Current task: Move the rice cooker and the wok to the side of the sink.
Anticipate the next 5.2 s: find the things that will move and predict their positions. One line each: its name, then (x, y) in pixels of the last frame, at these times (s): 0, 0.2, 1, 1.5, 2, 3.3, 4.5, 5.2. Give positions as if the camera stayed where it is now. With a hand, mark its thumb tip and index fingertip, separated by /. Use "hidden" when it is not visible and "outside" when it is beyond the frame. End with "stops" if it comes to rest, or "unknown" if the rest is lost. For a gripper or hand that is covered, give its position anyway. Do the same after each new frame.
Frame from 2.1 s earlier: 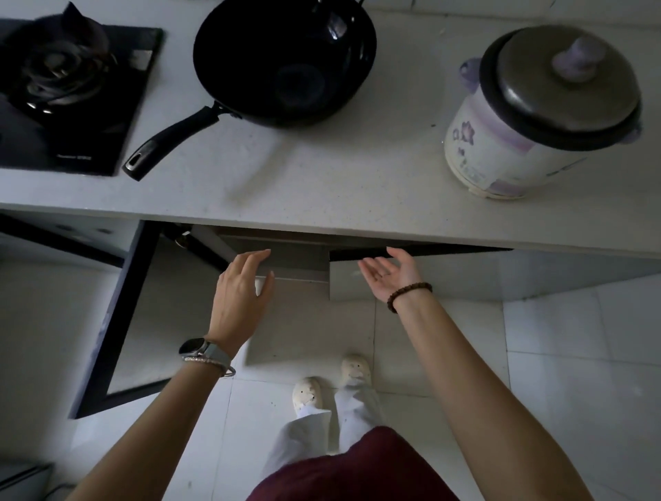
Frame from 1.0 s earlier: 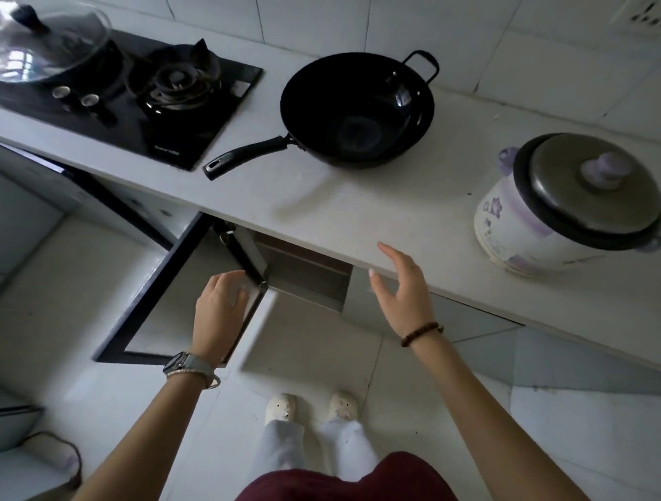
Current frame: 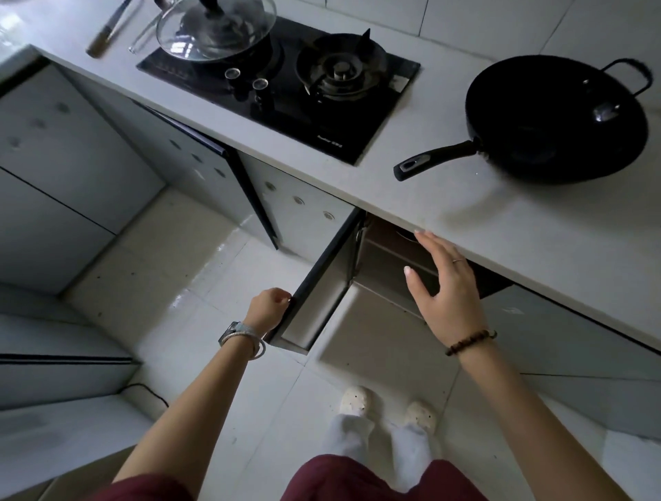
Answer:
gray cabinet door with black frame: (320, 287) (322, 285) (366, 295) (404, 280) (397, 273) (408, 287) stops
left hand: (281, 301)/(291, 300) (284, 299)/(294, 298) (385, 328)/(391, 331) (469, 290)/(474, 288) (483, 280)/(494, 271) outside outside outside
right hand: (409, 266)/(418, 232) (412, 266)/(421, 233) (541, 316)/(554, 283) (646, 334)/(658, 302) (650, 318)/outside outside outside outside

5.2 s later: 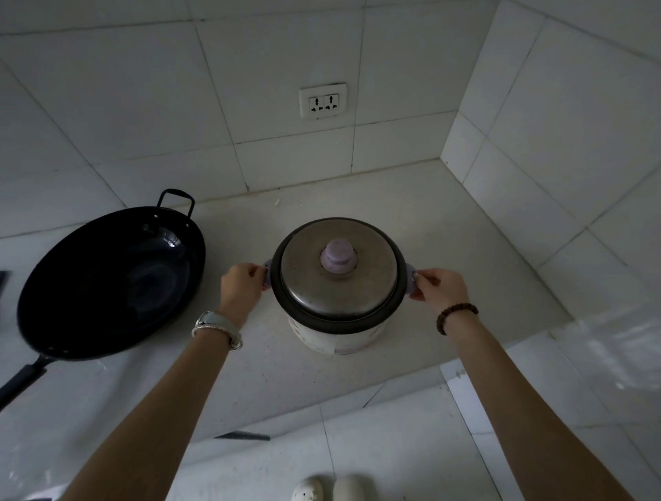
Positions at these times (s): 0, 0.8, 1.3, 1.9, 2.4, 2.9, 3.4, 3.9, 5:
white and purple rice cooker body: (338, 320) (170, 419) outside hidden hidden hidden hidden hidden hidden
steel lid with purple knob: (339, 267) (117, 352) outside hidden hidden hidden hidden hidden hidden
left hand: (260, 267)/(268, 277) outside outside unknown
right hand: (416, 276)/(416, 277) (242, 300)/(245, 299) outside unknown

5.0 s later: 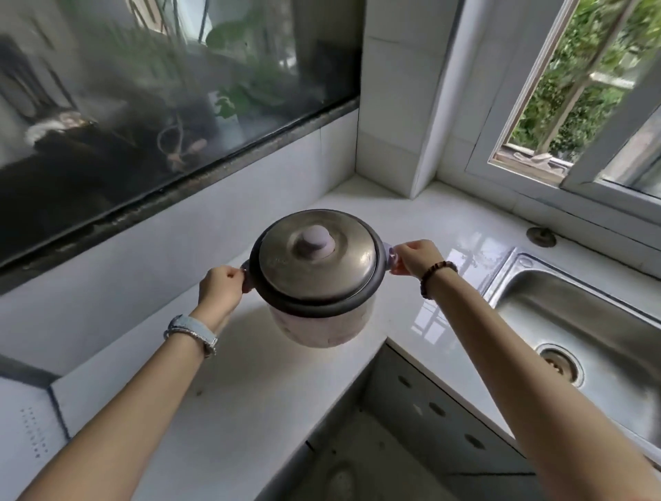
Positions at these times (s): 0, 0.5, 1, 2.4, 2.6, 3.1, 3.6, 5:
white and purple rice cooker body: (320, 312) (303, 278) (304, 271) (307, 242) stops
steel lid with purple knob: (316, 253) (295, 221) (298, 216) (299, 207) stops
left hand: (236, 274)/(246, 290) (230, 240)/(242, 250) (239, 229)/(248, 238) (224, 388)/(199, 364) outside unknown
right hand: (397, 255)/(393, 261) (361, 218)/(354, 221) (357, 210)/(350, 215) (349, 297)/(344, 261) (261, 377)/(248, 331) unknown

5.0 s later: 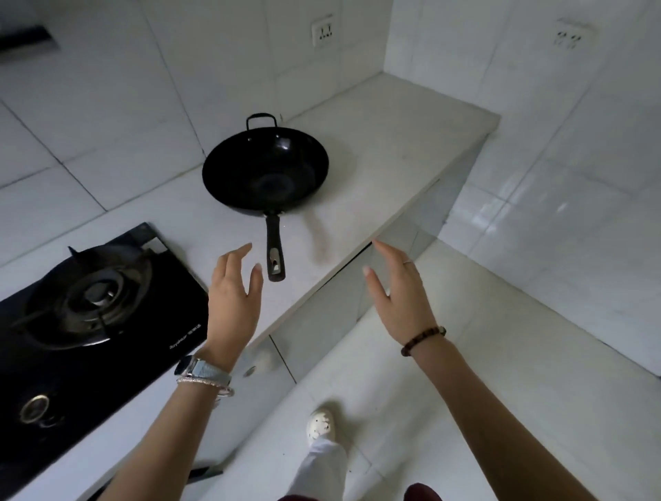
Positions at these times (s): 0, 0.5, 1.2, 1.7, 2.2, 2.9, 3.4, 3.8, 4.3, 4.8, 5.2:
black wok with long handle: (265, 169) (265, 169) (265, 161) (261, 155) (199, 170) outside hidden hidden hidden hidden hidden
left hand: (254, 266)/(248, 245) (259, 230)/(257, 232) (289, 214)/(284, 219) (296, 209)/(294, 215) (267, 222)/(267, 230) (80, 445)/(92, 467) outside unknown
right hand: (367, 266)/(372, 240) (283, 232)/(292, 227) (264, 246)/(264, 249) (281, 237)/(279, 241) (263, 258)/(265, 260) outside outside unknown

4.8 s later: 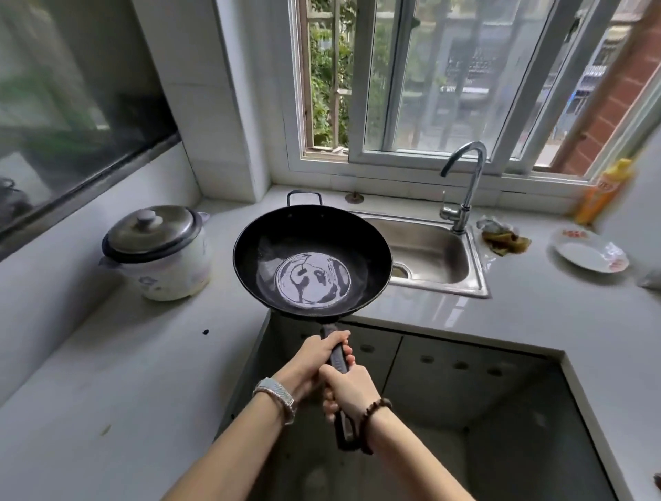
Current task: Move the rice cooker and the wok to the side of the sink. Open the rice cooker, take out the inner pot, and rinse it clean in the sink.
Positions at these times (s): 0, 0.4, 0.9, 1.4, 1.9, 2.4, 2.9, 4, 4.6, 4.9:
black wok with long handle: (312, 261) (296, 223) (286, 215) (283, 212) (282, 216) (282, 218) (285, 212) stops
left hand: (351, 337)/(345, 346) (323, 269)/(319, 273) (314, 250)/(310, 252) (312, 241)/(308, 245) (314, 246)/(312, 254) (315, 254)/(316, 261) (287, 250)/(280, 243) (115, 249)/(106, 235) (89, 255)/(83, 242) (80, 264)/(75, 253)
right hand: (323, 377)/(329, 378) (300, 293)/(303, 292) (297, 268)/(298, 268) (296, 259)/(296, 256) (298, 268)/(301, 260) (297, 277)/(297, 280) (302, 246)/(311, 239) (190, 208)/(191, 193) (144, 219)/(143, 209) (140, 220)/(137, 214)

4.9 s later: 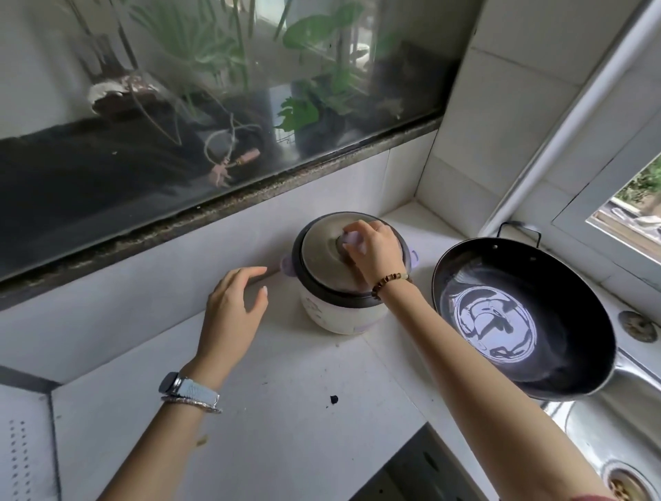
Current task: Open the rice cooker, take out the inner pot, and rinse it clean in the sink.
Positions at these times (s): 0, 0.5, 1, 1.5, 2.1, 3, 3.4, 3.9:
steel lid with purple knob: (346, 251) (326, 252) (253, 358) (258, 451) (252, 446) stops
black inner pot: hidden (349, 263) (349, 263) (349, 263) (349, 263) (353, 259) (353, 258) (361, 234)
left hand: (263, 289)/(266, 271) (223, 305)/(225, 283) (134, 388)/(133, 362) (130, 414)/(132, 387) (177, 388)/(182, 366) (298, 259)/(299, 263) (301, 258)/(301, 264) (302, 228)/(292, 238)
right hand: (346, 248)/(346, 235) (323, 248)/(325, 223) (249, 368)/(239, 349) (240, 464)/(234, 441) (237, 443)/(244, 415) (407, 259)/(413, 271) (407, 259)/(415, 271) (425, 234)/(433, 253)

